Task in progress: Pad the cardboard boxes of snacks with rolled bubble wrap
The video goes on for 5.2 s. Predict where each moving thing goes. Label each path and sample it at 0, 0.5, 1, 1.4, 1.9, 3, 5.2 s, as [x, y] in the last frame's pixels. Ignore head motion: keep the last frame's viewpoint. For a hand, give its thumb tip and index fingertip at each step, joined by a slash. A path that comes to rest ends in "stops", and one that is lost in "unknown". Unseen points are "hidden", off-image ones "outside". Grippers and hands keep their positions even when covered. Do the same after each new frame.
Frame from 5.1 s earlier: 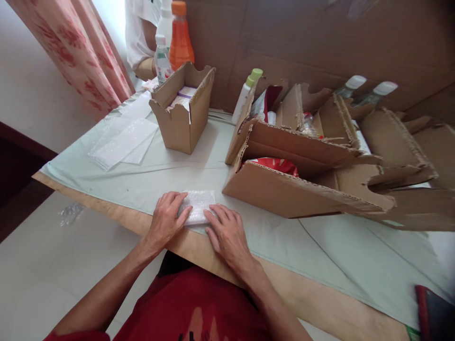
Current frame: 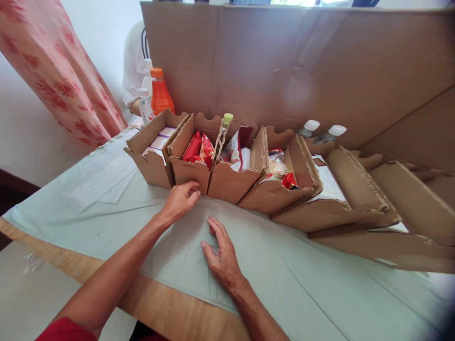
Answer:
bubble wrap sheet: [98, 182] [98, 182] [93, 175] [135, 282] [225, 260] [235, 259] [319, 229]
left hand: [196, 191]/[199, 187] [119, 204]/[125, 198] [87, 188]/[95, 189] [104, 295]/[106, 308] [184, 257]/[202, 257] [136, 182]/[135, 159] [215, 211]/[218, 194]
right hand: [205, 243]/[205, 220] [204, 237]/[203, 221] [202, 236]/[200, 228] [140, 289]/[113, 277] [274, 302]/[257, 296] [270, 271]/[269, 251] outside

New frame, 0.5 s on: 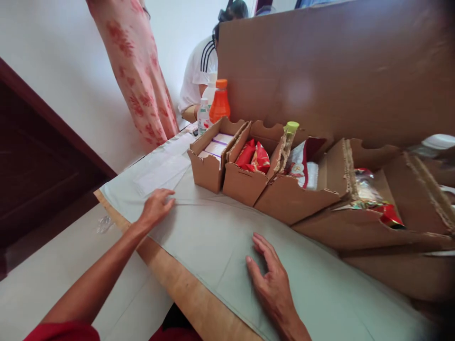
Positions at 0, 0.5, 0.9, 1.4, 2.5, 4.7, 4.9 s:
bubble wrap sheet: [162, 174] [159, 171] [193, 279] [287, 294] [284, 296] outside [279, 224]
left hand: [173, 200]/[178, 195] [154, 181]/[157, 183] [169, 281]/[169, 293] [241, 273]/[260, 281] [196, 184]/[200, 163] [343, 248]/[332, 225] [247, 209]/[247, 205]
right hand: [250, 256]/[251, 238] [249, 254]/[246, 244] [195, 288]/[177, 267] outside [343, 335]/[341, 307] unknown

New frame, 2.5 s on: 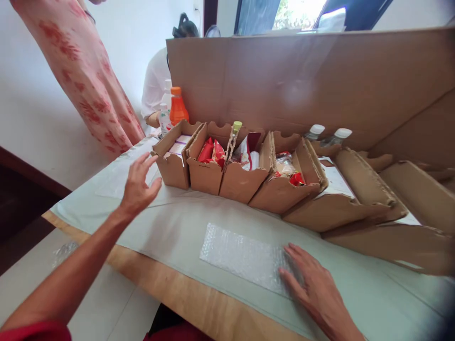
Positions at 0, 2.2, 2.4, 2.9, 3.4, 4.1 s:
bubble wrap sheet: [249, 259] [334, 224] [237, 203] [229, 213] [232, 223] [228, 224]
left hand: [162, 180]/[163, 160] [239, 186]/[239, 178] [203, 189]/[204, 187] [191, 197]/[189, 202] unknown
right hand: [285, 269]/[284, 252] outside [302, 217]/[283, 196] [286, 218]/[274, 211] [295, 227]/[298, 220] [266, 225]/[266, 228]

